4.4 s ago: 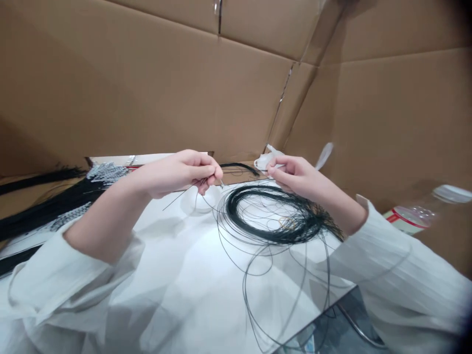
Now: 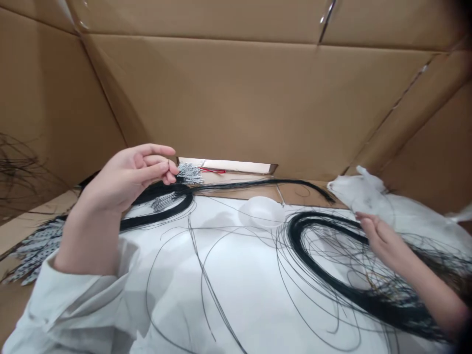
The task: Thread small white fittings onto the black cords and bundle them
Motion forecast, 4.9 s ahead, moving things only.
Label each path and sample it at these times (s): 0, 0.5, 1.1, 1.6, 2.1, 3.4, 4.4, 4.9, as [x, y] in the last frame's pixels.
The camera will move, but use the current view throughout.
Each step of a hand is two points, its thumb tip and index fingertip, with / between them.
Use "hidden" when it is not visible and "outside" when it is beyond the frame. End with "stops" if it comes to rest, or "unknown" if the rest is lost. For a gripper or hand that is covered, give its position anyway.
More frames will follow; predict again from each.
thin black cord: [247, 213] [261, 212] [228, 198] [225, 198] [224, 195] [267, 236] [354, 274] hidden
left hand: [173, 167]/[176, 155] [189, 176]/[192, 164] [206, 189]/[197, 185] [209, 197]/[196, 209] [184, 205]/[181, 219] unknown
right hand: [361, 220]/[354, 216] [339, 184]/[369, 145] [243, 219]/[228, 220] [245, 211]/[226, 216] [276, 190]/[256, 204] outside outside/[392, 215] unknown

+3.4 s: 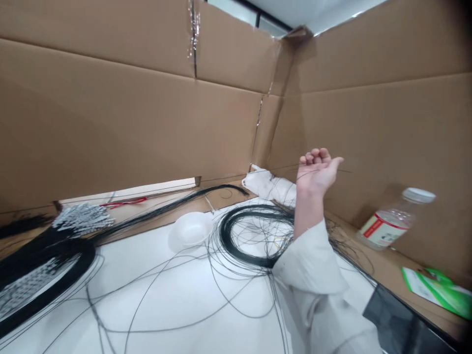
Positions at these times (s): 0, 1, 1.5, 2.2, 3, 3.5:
thin black cord: [199, 253] [220, 273] [277, 304] [209, 288] [204, 295] [212, 296]
right hand: [346, 156]/[321, 152] [268, 207]/[246, 208] [302, 188]/[272, 236] [190, 234]/[186, 283] [162, 250]/[162, 278] [192, 229]/[189, 231]

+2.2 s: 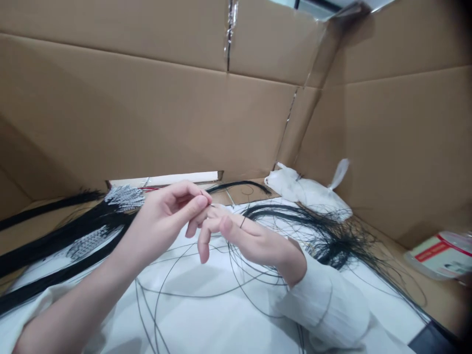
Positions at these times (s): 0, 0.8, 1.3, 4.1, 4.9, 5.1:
thin black cord: [232, 270] [225, 278] [230, 282] [220, 279] [232, 301] [237, 304]
left hand: [208, 199]/[210, 205] [191, 218]/[194, 224] [195, 220]/[198, 226] [177, 243]/[179, 239] [199, 261]/[202, 262] [198, 260]/[201, 259]
right hand: [220, 216]/[211, 261] [189, 230]/[187, 256] [215, 218]/[212, 219] [214, 241]/[212, 237] [196, 265]/[202, 268] [201, 272]/[203, 268]

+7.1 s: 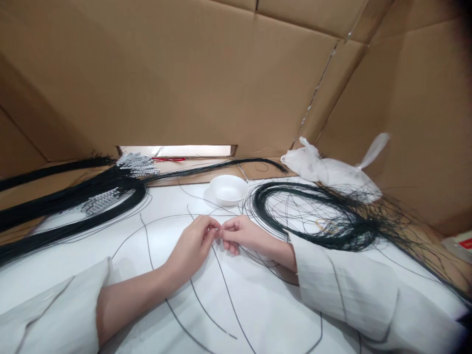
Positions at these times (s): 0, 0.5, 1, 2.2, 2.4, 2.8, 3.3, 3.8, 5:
thin black cord: [262, 264] [262, 264] [262, 263] [270, 275] [271, 271] [265, 264] stops
left hand: [213, 229]/[219, 230] [211, 226]/[214, 230] [216, 228]/[216, 232] [219, 193]/[222, 197] [233, 191]/[231, 192] [234, 204]/[234, 191] [232, 207]/[231, 202] [231, 208]/[228, 209] [235, 233]/[237, 240]
right hand: [218, 236]/[223, 245] [216, 231]/[219, 235] [220, 232]/[220, 230] [220, 239]/[219, 240] [232, 211]/[232, 215] [241, 198]/[238, 201] stops

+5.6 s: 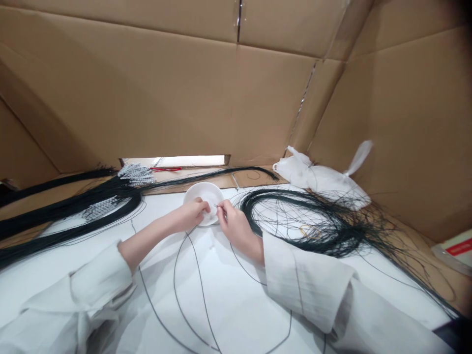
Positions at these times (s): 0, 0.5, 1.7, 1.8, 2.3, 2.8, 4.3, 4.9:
left hand: [202, 213]/[209, 213] [206, 218]/[207, 222] [200, 214]/[206, 218] [200, 216]/[206, 220] [204, 229]/[206, 223] [202, 225]/[206, 225] [201, 212]/[207, 216] [197, 229]/[205, 226]

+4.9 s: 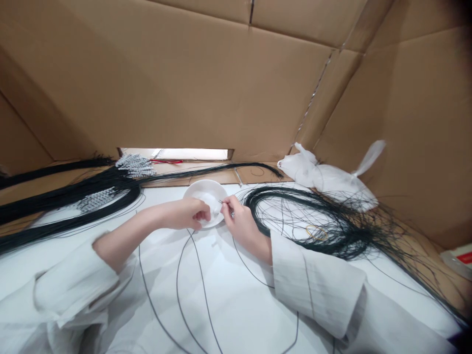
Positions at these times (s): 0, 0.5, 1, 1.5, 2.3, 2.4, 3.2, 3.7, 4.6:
small white bowl: [206, 204] [205, 203] [212, 196] [209, 197] [202, 205] [202, 205] [207, 200] [212, 196] [212, 196]
left hand: [199, 226]/[208, 223] [198, 227]/[204, 227] [208, 215]/[212, 218] [209, 236]/[216, 244] [206, 217]/[208, 221] [207, 216]/[208, 220] [209, 207]/[212, 211] [203, 230]/[209, 236] [203, 234]/[210, 235]

